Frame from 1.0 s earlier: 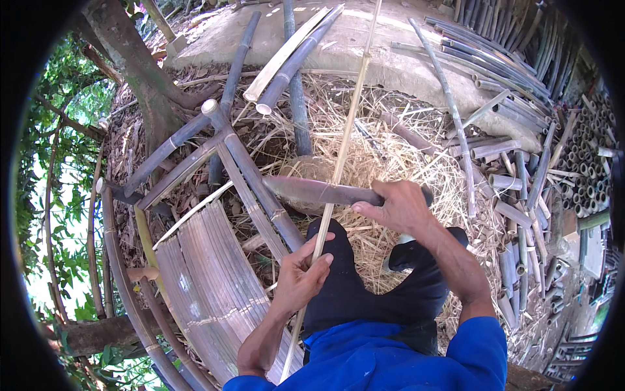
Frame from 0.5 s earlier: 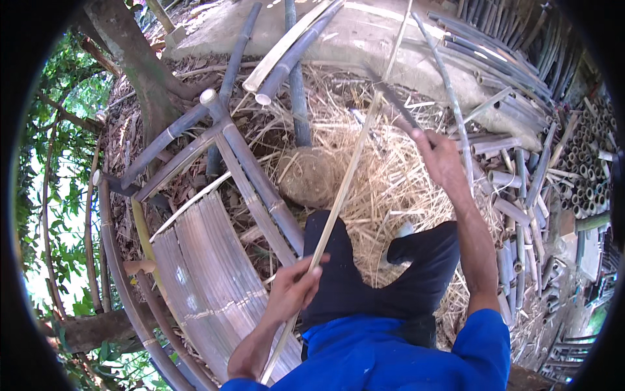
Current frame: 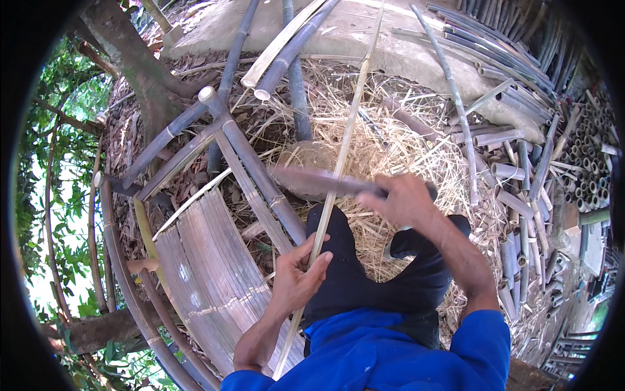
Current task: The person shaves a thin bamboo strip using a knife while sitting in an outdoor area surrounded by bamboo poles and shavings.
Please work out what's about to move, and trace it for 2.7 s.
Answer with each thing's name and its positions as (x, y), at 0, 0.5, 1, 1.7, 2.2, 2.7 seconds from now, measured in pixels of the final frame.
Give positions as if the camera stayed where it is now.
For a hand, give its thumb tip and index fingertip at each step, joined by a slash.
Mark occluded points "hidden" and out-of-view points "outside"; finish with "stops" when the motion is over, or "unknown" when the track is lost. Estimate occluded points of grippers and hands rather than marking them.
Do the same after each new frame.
long thin bamboo strip: (340, 166) (330, 181) (330, 189) (342, 182) (323, 201) (281, 233)
large knife with black handle: (350, 186) (375, 141) (345, 188) (389, 130) (406, 162) (361, 234)
left hand: (330, 257)/(329, 240) (325, 245)/(328, 229) (328, 249)/(326, 224) (292, 292)/(297, 275) (257, 304)/(249, 295) (124, 301)/(160, 290)
right hand: (363, 198)/(384, 189) (388, 159)/(400, 171) (352, 217)/(373, 216) (403, 142)/(411, 153) (390, 160)/(387, 172) (354, 235)/(353, 232)

